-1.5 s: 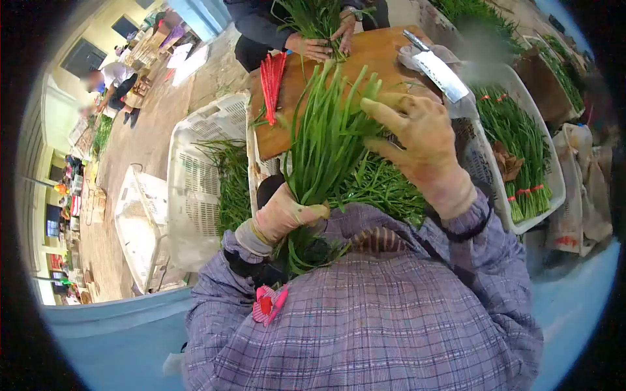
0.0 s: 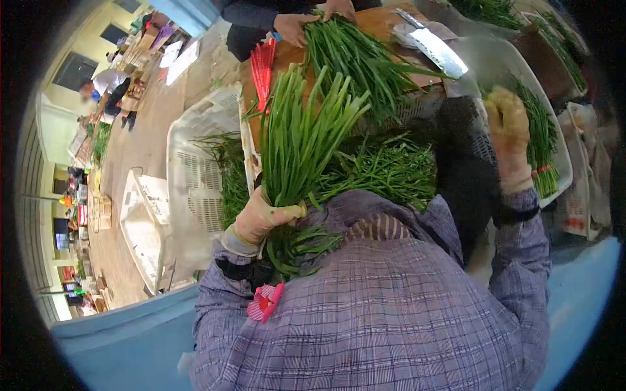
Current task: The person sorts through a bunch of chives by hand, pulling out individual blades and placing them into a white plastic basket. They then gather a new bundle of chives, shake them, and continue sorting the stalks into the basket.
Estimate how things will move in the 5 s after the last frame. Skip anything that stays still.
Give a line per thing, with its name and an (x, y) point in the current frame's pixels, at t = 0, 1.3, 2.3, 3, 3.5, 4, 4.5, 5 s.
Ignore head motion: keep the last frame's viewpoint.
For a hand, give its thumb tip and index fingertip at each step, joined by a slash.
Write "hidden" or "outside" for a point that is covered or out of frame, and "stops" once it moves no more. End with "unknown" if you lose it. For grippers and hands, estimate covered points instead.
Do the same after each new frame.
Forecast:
bunch of green chives: (298, 152) (291, 153) (321, 166) (320, 161) (318, 166) (317, 172) (287, 182) (304, 183)
single chive blade: hidden hidden hidden hidden hidden (408, 124) (436, 179) hidden
left hand: (304, 212)/(305, 197) (294, 210)/(289, 185) (296, 194)/(294, 160) (280, 182)/(283, 153) (270, 182)/(283, 152) (264, 178)/(278, 152) (243, 182)/(247, 154) (246, 184)/(252, 155)
right hand: (484, 103)/(490, 99) (563, 101)/(556, 84) (384, 169)/(376, 146) (404, 148)/(395, 113) (392, 161)/(382, 141) (463, 117)/(458, 104) (482, 160)/(476, 151) (377, 150)/(372, 126)

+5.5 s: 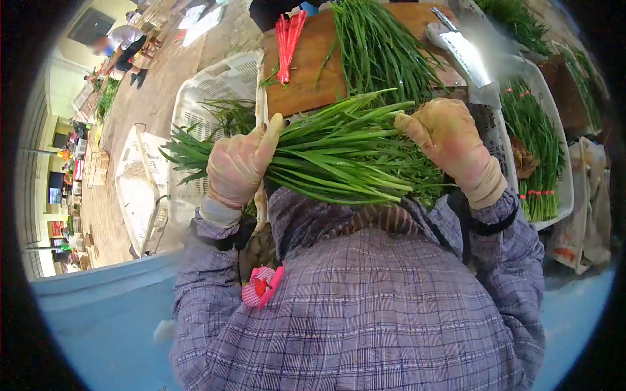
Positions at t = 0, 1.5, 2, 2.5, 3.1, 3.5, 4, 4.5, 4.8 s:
bunch of green chives: (323, 154) (274, 130) (315, 139) (336, 159) (320, 144) (307, 132) (325, 147) (331, 148) (334, 148)
left hand: (264, 144)/(281, 114) (283, 184)/(285, 176) (313, 203)/(315, 188) (322, 222)/(329, 207) (312, 210)/(315, 197) (299, 207)/(323, 170) (315, 208)/(332, 198) (311, 195)/(345, 183) (313, 196)/(346, 179)
right hand: (399, 125)/(420, 131) (456, 173)/(454, 167) (396, 102)/(388, 78) (374, 120)/(374, 102) (509, 122)/(481, 104) (396, 129)/(388, 103) (378, 118)/(351, 88) (381, 125)/(357, 89) (386, 136)/(359, 91)

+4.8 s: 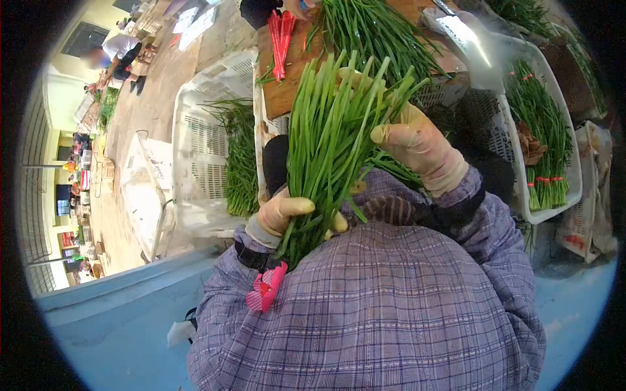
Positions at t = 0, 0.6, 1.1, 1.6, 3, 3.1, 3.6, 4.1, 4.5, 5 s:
bunch of green chives: (328, 147) (329, 148) (323, 144) (323, 141) (319, 135) (320, 138) (361, 144) (350, 161) (352, 175) (347, 180)
left hand: (309, 197)/(344, 176) (324, 215)/(343, 187) (319, 215)/(337, 183) (319, 213)/(337, 182) (319, 197)/(330, 172) (323, 197)/(333, 177) (355, 211)/(364, 181) (347, 167)/(370, 139) (340, 187)/(381, 154) (343, 200)/(385, 155)
right hand: (380, 131)/(350, 84) (406, 104)/(376, 65) (456, 97)/(393, 87) (438, 98)/(421, 93) (412, 101)/(388, 98) (401, 103)/(386, 97) (376, 105)/(360, 75) (341, 132)/(358, 80) (373, 90)/(356, 31) (455, 62)/(415, 26)

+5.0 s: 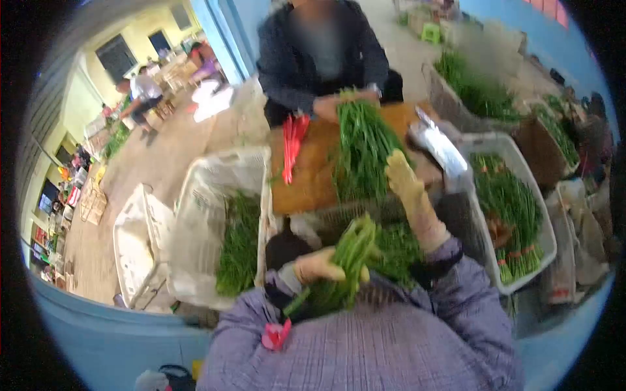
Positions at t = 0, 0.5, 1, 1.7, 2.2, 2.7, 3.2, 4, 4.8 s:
bunch of green chives: (342, 269) (342, 267) (374, 250) (446, 219) (436, 219) (443, 221) (466, 234) (454, 249) (457, 252)
left hand: (341, 281)/(371, 252) (345, 274)/(372, 253) (369, 274)/(382, 253) (340, 241)/(345, 239) (352, 226)/(355, 221) (389, 238)/(389, 231) (348, 237)/(346, 237) (401, 227)/(406, 212) (414, 243)/(418, 232)
right hand: (422, 186)/(399, 155) (425, 194)/(395, 167) (385, 217)/(373, 213) (531, 180)/(522, 169) (515, 186)/(507, 172) (518, 193)/(510, 180) (547, 211)/(545, 210) (544, 222)/(545, 223) (544, 228)/(544, 231)

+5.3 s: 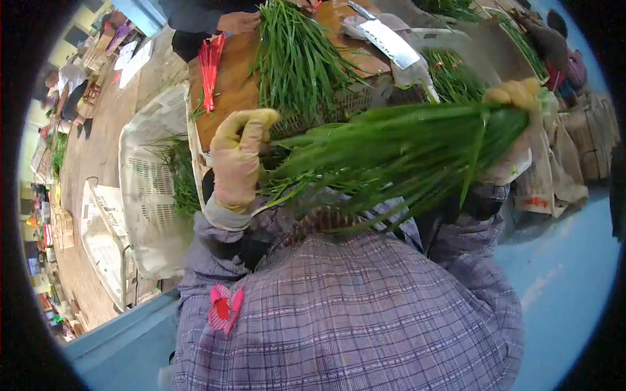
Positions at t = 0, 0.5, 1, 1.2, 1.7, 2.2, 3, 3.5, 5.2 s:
bunch of green chives: (406, 149) (407, 115) (424, 95) (434, 90) (420, 87) (349, 94) (356, 76) (363, 91) (353, 71)
left hand: (262, 115)/(269, 115) (271, 164)/(273, 164) (308, 139)/(305, 153) (318, 128)/(316, 142) (310, 139)/(303, 150) (188, 164)/(179, 163) (208, 188)/(186, 178) (207, 183)/(197, 179) (205, 186)/(198, 179)
right hand: (540, 97)/(534, 99) (518, 92)/(506, 74) (515, 71)/(505, 62) (521, 70)/(512, 59) (503, 62)/(496, 56) outside (319, 19)/(322, 24) (329, 41)/(336, 41) (333, 60)/(332, 56)

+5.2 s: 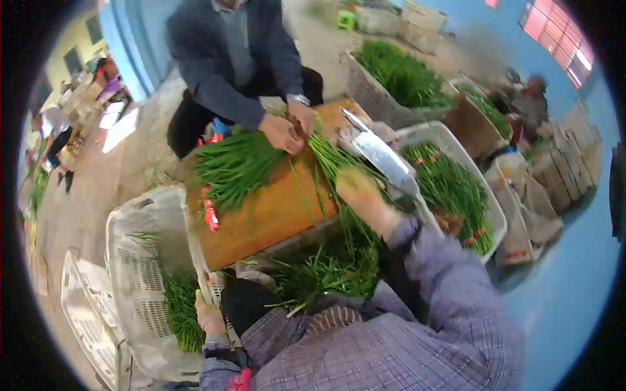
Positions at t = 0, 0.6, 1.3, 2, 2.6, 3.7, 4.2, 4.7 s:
right hand: (343, 190)/(343, 186) (348, 267)/(342, 267) (342, 269)/(337, 271) (369, 273)/(388, 247) (277, 333)/(280, 311) (375, 343)/(372, 321) (450, 316)/(446, 295) (458, 304)/(450, 287)

